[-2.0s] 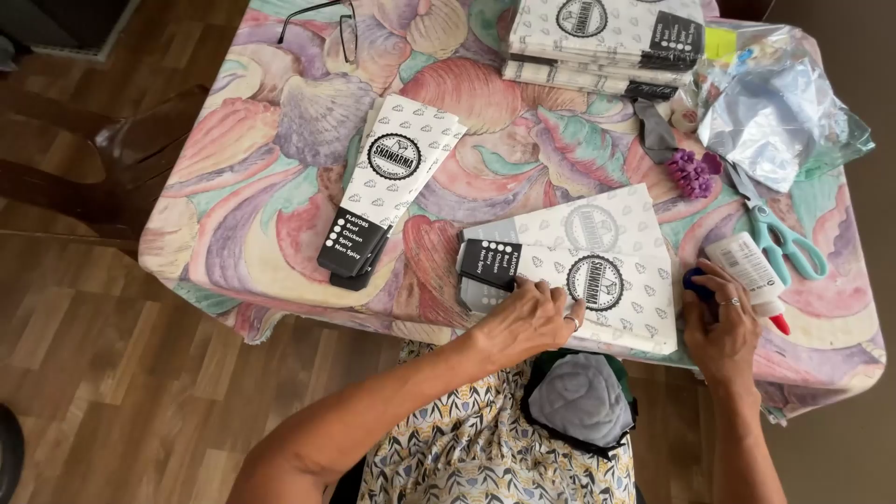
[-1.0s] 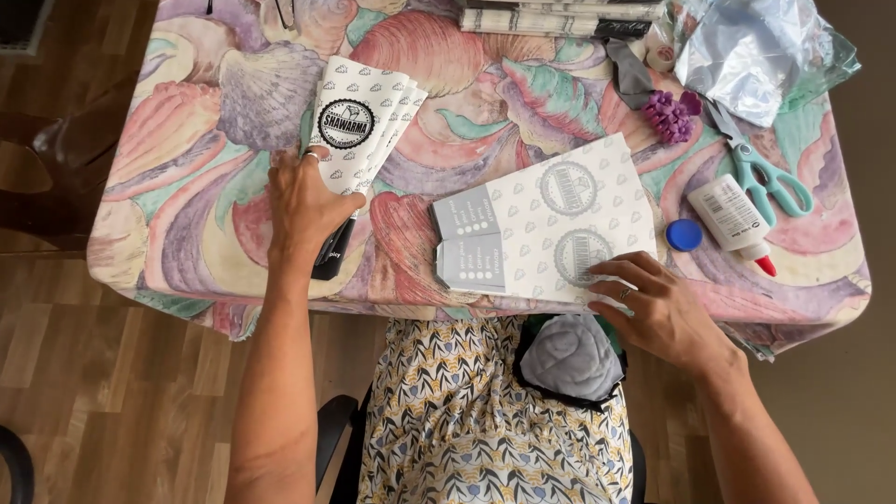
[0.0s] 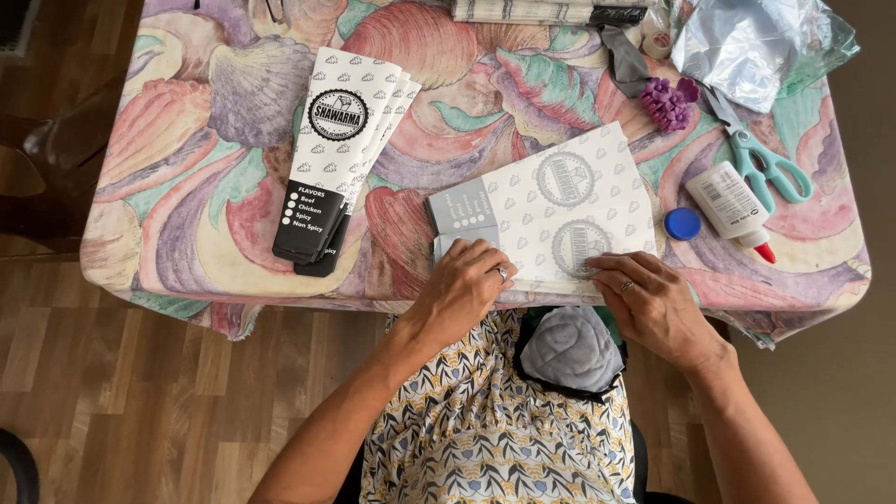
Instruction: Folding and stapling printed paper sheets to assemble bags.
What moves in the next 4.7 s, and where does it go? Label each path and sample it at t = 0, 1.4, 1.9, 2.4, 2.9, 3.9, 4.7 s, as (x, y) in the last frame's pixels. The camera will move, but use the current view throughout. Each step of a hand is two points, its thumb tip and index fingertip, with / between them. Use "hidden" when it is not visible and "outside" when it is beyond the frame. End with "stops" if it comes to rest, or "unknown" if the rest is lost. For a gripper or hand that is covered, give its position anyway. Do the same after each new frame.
printed shawarma paper wrapper: (546, 216) (570, 197) (567, 189) (576, 190) (599, 193) (608, 206) (601, 209)
left hand: (506, 283)/(503, 281) (463, 262)/(450, 267) (462, 265)/(446, 263) (489, 300)/(499, 277) (535, 337)/(535, 279) (543, 349)/(580, 276) (539, 347)/(576, 274)
right hand: (596, 282)/(592, 284) (534, 265)/(535, 271) (539, 272)/(540, 269) (553, 270)/(562, 273) (582, 271)/(583, 273) (613, 285)/(627, 281) (681, 242)/(689, 224)

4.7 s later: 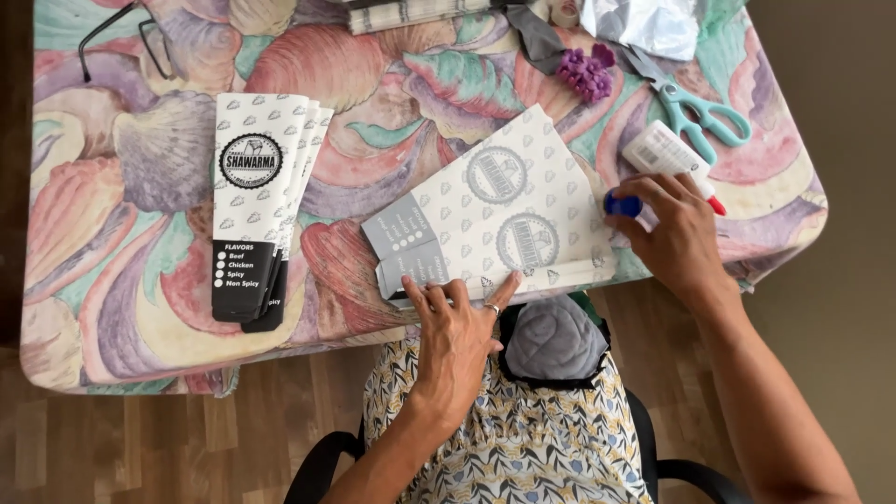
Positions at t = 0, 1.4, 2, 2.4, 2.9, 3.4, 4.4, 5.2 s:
blue bottle cap: (623, 204) (544, 280) (496, 286) (462, 281) hidden hidden (338, 283) (338, 283)
printed shawarma paper wrapper: (490, 216) (483, 215) (472, 219) (452, 227) (468, 228) (468, 227) (472, 225) (483, 178)
left hand: (499, 349)/(515, 270) (496, 348)/(511, 269) (456, 303)/(448, 284) (425, 297)/(441, 273) (484, 300)/(471, 278) (402, 301)/(417, 293) (401, 296)/(399, 313) (440, 319)/(441, 305)
right hand: (612, 216)/(615, 196) (532, 294)/(525, 280) (481, 304)/(474, 287) (459, 299)/(446, 266) (493, 299)/(484, 291) (494, 294)/(485, 293) (486, 286)/(487, 285) (527, 219)/(535, 227)

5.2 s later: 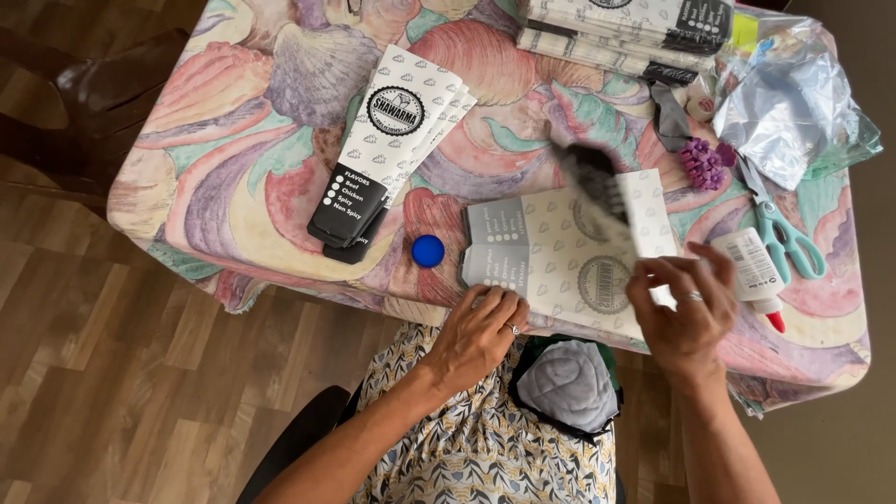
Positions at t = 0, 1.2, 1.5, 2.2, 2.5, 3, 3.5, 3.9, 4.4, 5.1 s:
printed shawarma paper wrapper: (616, 210) (565, 251) (572, 253) (574, 256) (581, 257) (578, 255) (580, 255) (580, 255) (583, 258) (573, 257)
left hand: (514, 317)/(521, 305) (550, 311)/(522, 287) (543, 304)/(526, 281) (496, 258)/(494, 263) (491, 253)/(493, 258) (489, 254)/(480, 265) (505, 259)/(500, 268) (518, 264)/(514, 268) (530, 276)/(531, 286) (489, 268)/(476, 238)
right hand: (639, 260)/(648, 269) (572, 260)/(570, 277) (560, 280)/(556, 288) (608, 306)/(599, 304) (634, 316)/(625, 311) (628, 321)/(625, 310) (635, 314)/(632, 308) (648, 321)/(642, 317) (643, 328)/(635, 324) (454, 266)/(453, 252)

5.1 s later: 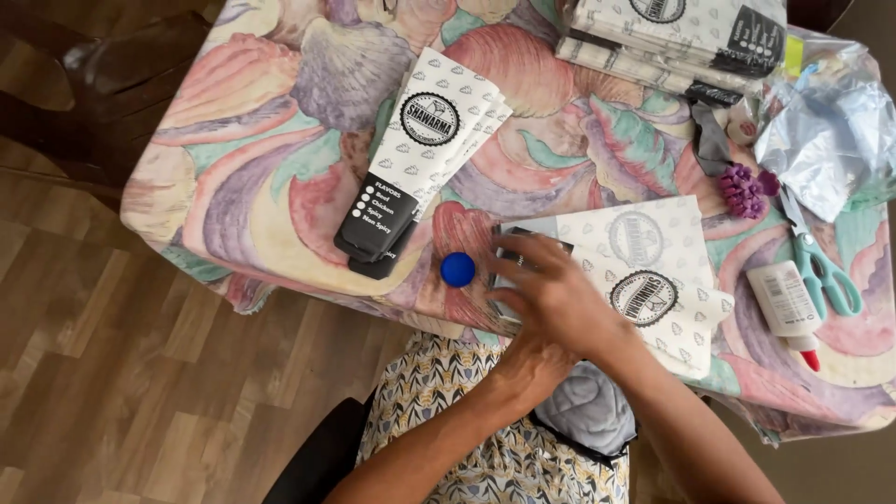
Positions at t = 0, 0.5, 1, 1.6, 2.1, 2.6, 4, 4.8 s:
blue bottle cap: (456, 269) (598, 267) (678, 278) (687, 274) (526, 247) (729, 298) (740, 298) (740, 298)
printed shawarma paper wrapper: (613, 283) (611, 275) (603, 275) (605, 277) (609, 278) (607, 281) (421, 148) (418, 144)
printed shawarma paper wrapper: (613, 239) (613, 239) (613, 239) (613, 239) (613, 239) (613, 239) (613, 239) (603, 267)
left hand: (523, 287)/(509, 254) (553, 344)/(612, 316) (544, 326)/(609, 307) (559, 326)/(609, 311) (581, 339)/(596, 321) (583, 323)/(618, 308) (430, 201)/(403, 148) (557, 321)/(542, 312)
right hand: (491, 288)/(491, 273) (582, 273)/(581, 257) (667, 290)/(665, 267) (680, 289)/(675, 262) (530, 253)/(523, 235) (734, 303)/(732, 295) (660, 363)/(659, 357) (660, 359)/(659, 355)

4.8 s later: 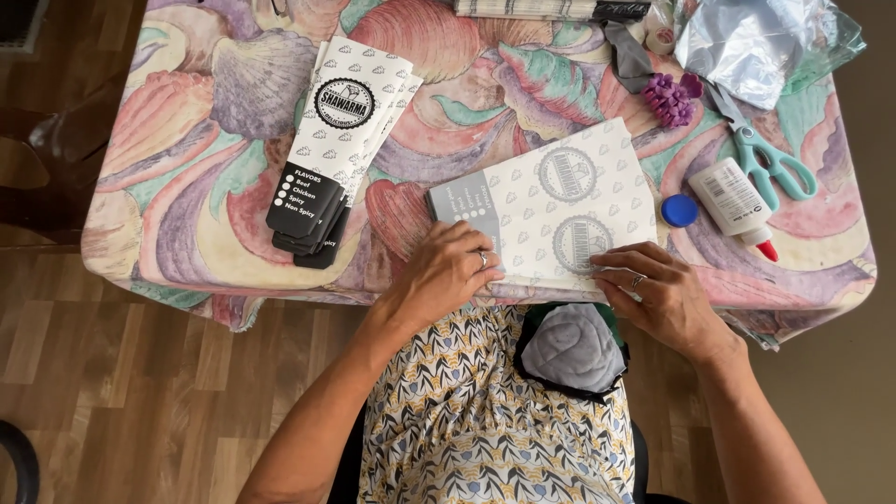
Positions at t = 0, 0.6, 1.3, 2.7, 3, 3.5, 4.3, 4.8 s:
left hand: (500, 272)/(486, 267) (494, 272)/(483, 276) (465, 264)/(460, 267) (465, 285)/(484, 273) (474, 307)/(490, 276) (514, 329)/(526, 271) (506, 290)/(581, 268) (503, 280)/(583, 267)
right hand: (597, 284)/(597, 281) (523, 272)/(517, 275) (511, 268)/(509, 269) (512, 259)/(521, 255) (552, 265)/(557, 274) (549, 268)/(558, 267) (592, 282)/(611, 274) (625, 278)/(638, 277)

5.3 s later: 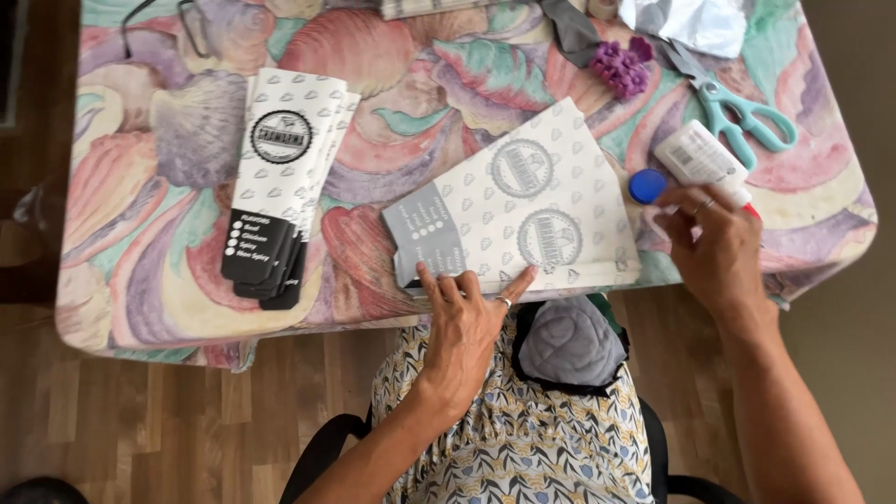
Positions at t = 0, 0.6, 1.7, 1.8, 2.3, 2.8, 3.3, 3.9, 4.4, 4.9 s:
blue bottle cap: (647, 185) (580, 265) (567, 286) (630, 274) (495, 289) (450, 277) (484, 281) (427, 277) (360, 265) (351, 273)
printed shawarma paper wrapper: (512, 210) (511, 210) (506, 212) (505, 213) (505, 216) (492, 217) (489, 224) (491, 224) (492, 224) (483, 226)
left hand: (464, 295)/(537, 263) (474, 312)/(533, 266) (475, 307)/(533, 265) (475, 307)/(531, 268) (466, 302)/(463, 277) (455, 298)/(447, 308) (497, 291)/(480, 276) (444, 297)/(438, 274) (378, 287)/(368, 256) (461, 313)/(455, 298)
right hand: (663, 213)/(657, 200) (576, 276)/(563, 266) (551, 297)/(549, 284) (618, 292)/(617, 274) (475, 307)/(475, 287) (448, 286)/(453, 259) (497, 303)/(494, 291) (494, 297)/(493, 287) (501, 286)/(493, 284) (483, 277)/(492, 282)

